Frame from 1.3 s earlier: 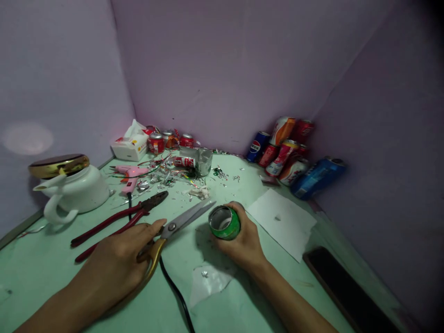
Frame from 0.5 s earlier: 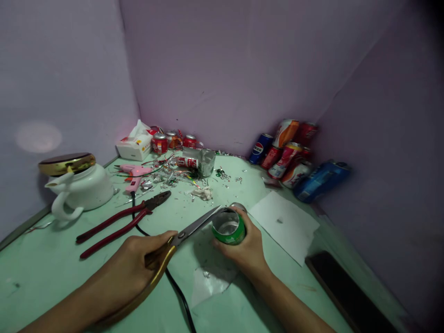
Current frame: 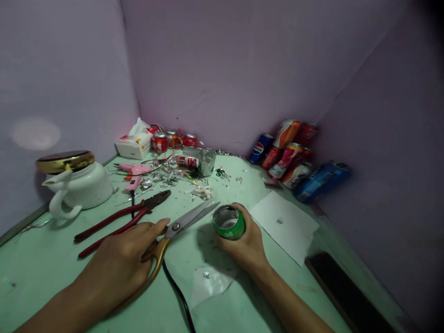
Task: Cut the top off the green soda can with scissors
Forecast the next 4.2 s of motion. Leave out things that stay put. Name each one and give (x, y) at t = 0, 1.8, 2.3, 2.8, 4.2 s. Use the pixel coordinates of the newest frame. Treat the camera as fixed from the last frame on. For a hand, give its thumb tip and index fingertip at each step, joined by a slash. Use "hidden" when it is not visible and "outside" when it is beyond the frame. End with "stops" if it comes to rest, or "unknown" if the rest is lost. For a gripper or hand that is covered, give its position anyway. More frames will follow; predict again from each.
green soda can: (228, 223) (226, 224) (211, 237) (229, 230) (234, 221)
gold-handled scissors: (169, 235) (172, 236) (169, 233) (161, 224) (169, 235)
left hand: (156, 243)/(172, 225) (159, 247)/(173, 225) (166, 260)/(169, 254) (157, 240)/(165, 225) (158, 242)/(171, 225)
right hand: (217, 232)/(225, 210) (212, 234)/(223, 210) (197, 254)/(210, 216) (211, 247)/(227, 211) (228, 241)/(231, 207)

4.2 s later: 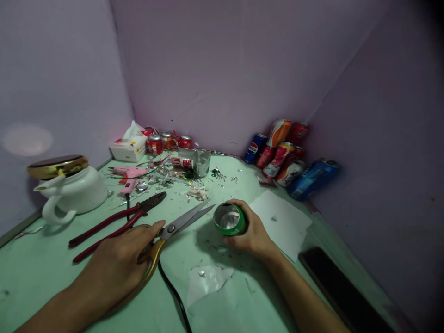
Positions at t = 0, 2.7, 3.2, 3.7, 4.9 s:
gold-handled scissors: (164, 236) hidden hidden (175, 222) (179, 241)

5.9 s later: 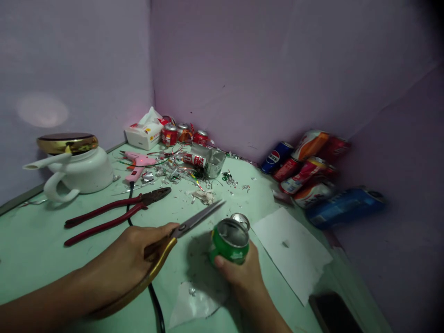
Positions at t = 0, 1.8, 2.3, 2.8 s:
green soda can: (230, 242) (229, 240) (232, 242) (238, 236)
gold-handled scissors: (175, 236) hidden hidden (165, 218)
right hand: (210, 259)/(219, 224) (217, 253)/(225, 221) (220, 251)/(228, 220) (222, 242)/(238, 217)

